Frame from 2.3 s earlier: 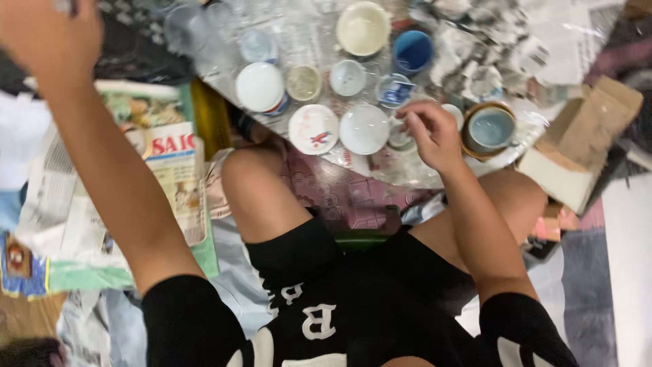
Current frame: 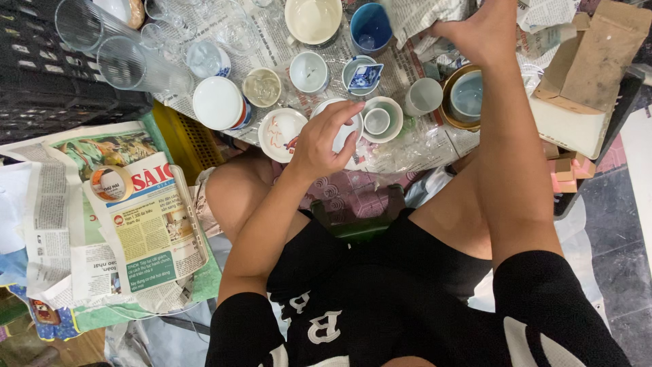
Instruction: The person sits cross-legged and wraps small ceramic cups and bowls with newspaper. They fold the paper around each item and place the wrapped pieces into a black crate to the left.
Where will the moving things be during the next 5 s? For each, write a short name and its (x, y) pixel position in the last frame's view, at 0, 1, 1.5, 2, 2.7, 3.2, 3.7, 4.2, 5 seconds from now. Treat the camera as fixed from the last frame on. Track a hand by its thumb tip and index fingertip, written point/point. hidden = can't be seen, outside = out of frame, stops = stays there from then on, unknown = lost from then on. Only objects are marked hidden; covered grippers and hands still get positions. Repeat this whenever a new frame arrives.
white mug with dark markings: hidden hidden (297, 65) (324, 21) (307, 18) (307, 18) hidden hidden hidden
newspaper sheet with blue headline: (426, 17) (355, 100) (407, 40) (412, 36) (372, 68) (327, 109) (337, 113) (364, 127) (356, 128)
left hand: (355, 132)/(360, 103) (340, 130)/(330, 120) (287, 87)/(284, 83) (316, 19)/(314, 10) (306, 12)/outside (299, 76)/(290, 67) (295, 86)/(295, 81) (305, 116)/(302, 107) (301, 133)/(297, 103)
right hand: (439, 31)/outside (380, 93)/(368, 55) (471, 10)/(465, 0) (475, 7)/outside (416, 52)/(408, 35) (353, 131)/(375, 50) (397, 78)/(395, 65) (411, 82)/(407, 74) (392, 119)/(406, 80)

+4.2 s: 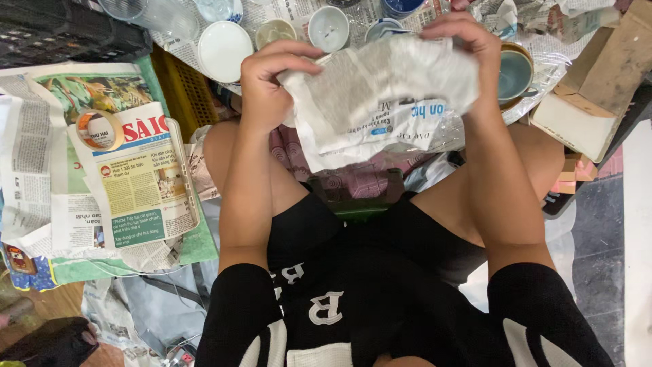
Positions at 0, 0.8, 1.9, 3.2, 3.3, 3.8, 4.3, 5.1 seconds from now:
newspaper sheet with blue headline: (379, 97) (373, 95) (389, 87) (368, 102) (374, 110) (372, 77) (374, 92) (360, 102)
left hand: (318, 79)/(317, 66) (314, 95)/(314, 60) (349, 84)/(338, 83) (344, 89)/(347, 68) (357, 95)/(356, 88) (350, 82)/(349, 72) (327, 83)/(337, 89) (357, 97)/(355, 83)
right hand: (434, 52)/(431, 42) (411, 90)/(434, 45) (438, 90)/(469, 9) (396, 89)/(410, 85) (387, 98)/(406, 74) (390, 86)/(396, 55) (418, 78)/(394, 83) (379, 91)/(375, 78)

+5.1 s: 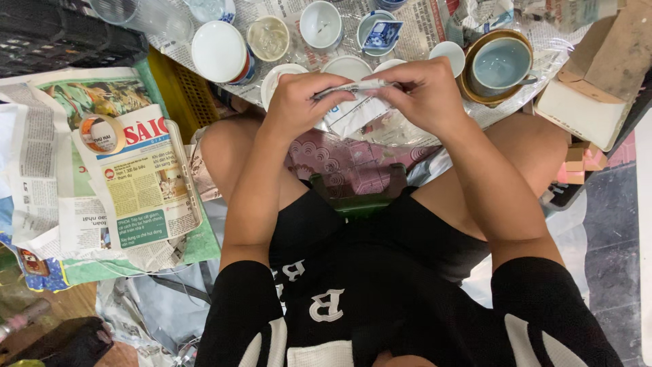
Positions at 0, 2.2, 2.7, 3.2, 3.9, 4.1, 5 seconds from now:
newspaper sheet with pale blue band: (485, 12) (474, 8) (457, 12) (387, 38) (350, 83) (345, 85) (312, 64)
left hand: (350, 97)/(347, 83) (359, 81)/(371, 56) (360, 88)/(372, 70) (349, 96)/(329, 24) (313, 76)/(346, 28) (285, 43)/(341, 34) (267, 38)/(276, 26)
right hand: (371, 91)/(367, 78) (453, 34)/(467, 23) (470, 0)/outside (403, 72)/(407, 58) (358, 120)/(386, 111) (374, 140)/(377, 107) (447, 51)/(454, 44)

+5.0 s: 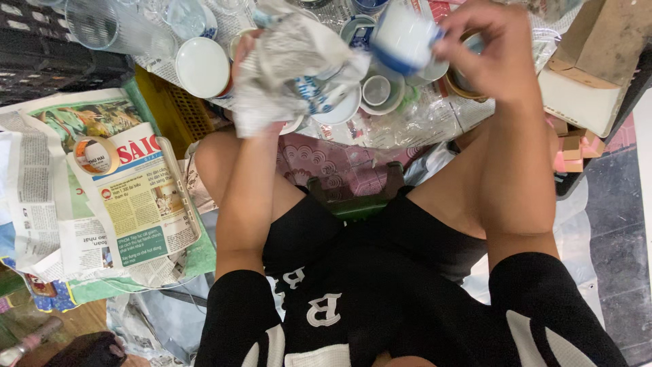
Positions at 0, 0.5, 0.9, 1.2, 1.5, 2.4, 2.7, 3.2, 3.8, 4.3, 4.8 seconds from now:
blue and white ceramic cup: (404, 38) (416, 4) stops
newspaper sheet with pale blue band: (295, 73) (328, 79) (330, 80) (346, 86) (360, 83) (357, 81) (358, 98) (360, 94) (345, 108) (354, 74) (357, 94)
left hand: (252, 48)/(261, 35) (261, 57)/(294, 41) (250, 59)/(293, 42) (261, 85)/(314, 49) (308, 108)/(320, 47) (305, 76)/(303, 54) (308, 86)/(300, 78) (278, 82)/(284, 47) (325, 94)/(316, 88) (320, 72)/(321, 67) (324, 84)/(321, 85)
right hand: (432, 49)/(438, 41) (439, 1)/(439, 8) outside (425, 80)/(411, 5) (391, 48)/(391, 28) (389, 56)/(394, 35) (419, 53)/(408, 55) (397, 76)/(414, 24) (386, 70)/(396, 67) (373, 79)/(370, 53) (413, 66)/(393, 66)

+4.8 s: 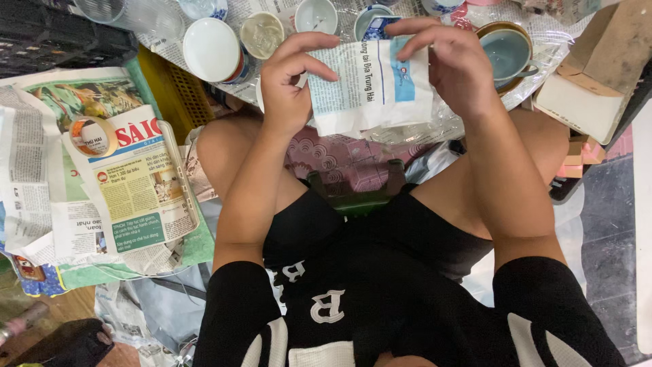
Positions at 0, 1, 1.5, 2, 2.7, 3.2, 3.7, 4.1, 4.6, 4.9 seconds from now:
newspaper sheet with pale blue band: (371, 87) (378, 80) (372, 81) (356, 76) hidden hidden hidden hidden hidden hidden
newspaper sheet with red and teal print: (560, 8) (560, 8) (560, 8) (560, 8) (560, 8) (560, 8) (560, 8) outside outside outside
left hand: (337, 74)/(335, 75) (355, 92)/(355, 85) (330, 75)/(347, 74) (339, 79)/(341, 58) unknown
right hand: (430, 60)/(411, 59) (389, 72)/(395, 44) (404, 61)/(396, 69) (372, 70)/(378, 34) (371, 54)/(362, 43) (385, 54)/(379, 34) (414, 23)/(407, 11) outside outside outside

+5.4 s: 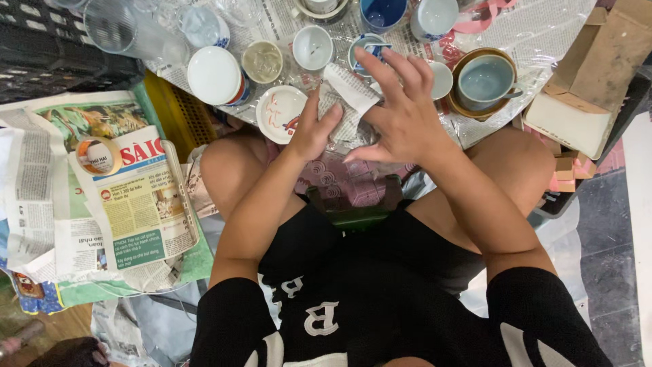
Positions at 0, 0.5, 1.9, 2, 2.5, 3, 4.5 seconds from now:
newspaper sheet with red and teal print: (346, 104) (332, 93) (345, 95) (345, 92) (344, 107) (354, 107) (362, 149)
left hand: (338, 105)/(344, 75) (289, 68)/(327, 57) (295, 72)/(320, 61) (290, 73)/(322, 61) (322, 85)/(317, 80) (339, 97)/(319, 104) (356, 124)/(350, 119)
right hand: (345, 159)/(364, 105) (367, 119)/(365, 105) (483, 14)/(489, 12) (472, 21)/(481, 21) (360, 135)/(379, 54) (382, 101)/(403, 46) (390, 134)/(389, 57)

